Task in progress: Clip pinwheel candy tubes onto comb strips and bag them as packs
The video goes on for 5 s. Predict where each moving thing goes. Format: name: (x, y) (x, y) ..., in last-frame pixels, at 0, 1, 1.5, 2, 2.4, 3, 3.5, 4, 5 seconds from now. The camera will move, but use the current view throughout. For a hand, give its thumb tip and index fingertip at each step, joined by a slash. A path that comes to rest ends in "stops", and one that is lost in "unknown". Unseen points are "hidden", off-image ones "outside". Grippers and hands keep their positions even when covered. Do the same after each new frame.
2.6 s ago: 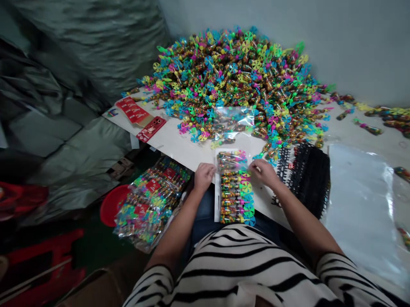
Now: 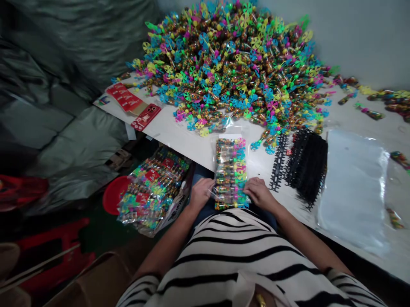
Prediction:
strip of pinwheel candy tubes: (231, 174) (226, 151) (229, 143) (230, 152) stops
clear plastic bag: (231, 166) (231, 147) (229, 143) (230, 154) (231, 156) (233, 157) (233, 161) (232, 162) (230, 159)
white slotted card: hidden (234, 140) (266, 144) (294, 148) stops
right hand: (246, 192)/(245, 195) (230, 182)/(225, 167) unknown

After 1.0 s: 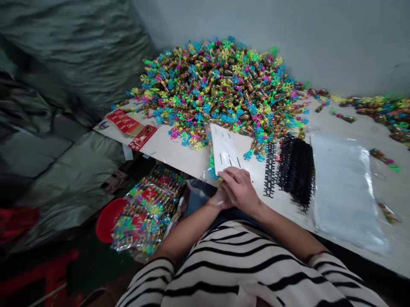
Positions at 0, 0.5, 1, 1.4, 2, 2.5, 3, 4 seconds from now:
strip of pinwheel candy tubes: (217, 162) (221, 155) (222, 163) stops
clear plastic bag: (221, 158) (221, 155) (223, 165) (225, 167) stops
white slotted card: (225, 152) (256, 153) (282, 154) stops

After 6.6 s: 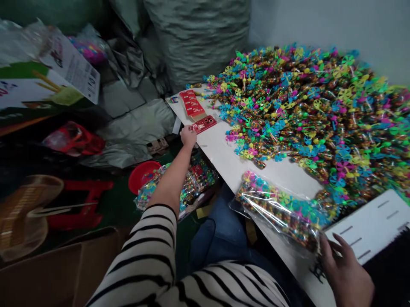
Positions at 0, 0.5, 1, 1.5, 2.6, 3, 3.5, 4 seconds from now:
strip of pinwheel candy tubes: (282, 209) (272, 203) stops
red label sheet: hidden hidden hidden (211, 121) (221, 146) stops
red label sheet with yellow backing: (192, 103) (192, 103) (185, 101) (212, 122) (240, 153) (273, 230) (293, 240) (296, 234)
right hand: (318, 236)/(329, 235) (222, 134)/(220, 130) (190, 102)/(193, 109) (225, 128)/(218, 128) (249, 166)/(252, 153) (291, 202)/(291, 197) (320, 217)/(317, 207) (314, 212)/(309, 206)

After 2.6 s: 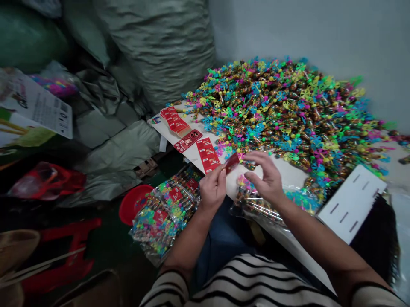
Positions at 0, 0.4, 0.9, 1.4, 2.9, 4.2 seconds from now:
red label sheet with yellow backing: (231, 162) (274, 227) (292, 232) (294, 226) (254, 212) (208, 145)
left hand: (227, 173)/(231, 168) (279, 198)/(276, 195) (312, 204)/(307, 199) (308, 201)/(302, 200) (259, 200)/(253, 205) (211, 138)/(208, 131)
right hand: (241, 174)/(242, 162) (285, 199)/(284, 194) (312, 206)/(307, 198) (306, 203)/(301, 198) (283, 244)/(274, 245) (278, 185)/(278, 181)

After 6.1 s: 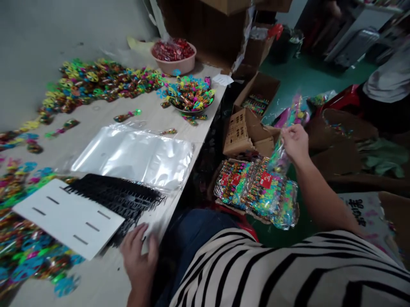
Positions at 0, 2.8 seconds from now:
strip of pinwheel candy tubes: (286, 136) (188, 193)
clear plastic bag: (286, 136) (186, 197)
large brown cardboard box: (247, 135) (266, 77)
left hand: (153, 234)/(149, 224) (168, 219)/(177, 209)
right hand: (279, 127)/(286, 133) (260, 94)/(268, 91)

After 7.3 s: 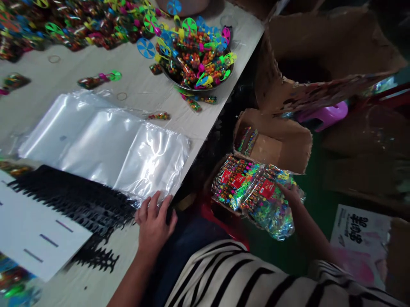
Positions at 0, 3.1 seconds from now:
left hand: (172, 211)/(171, 196) (208, 134)/(209, 114)

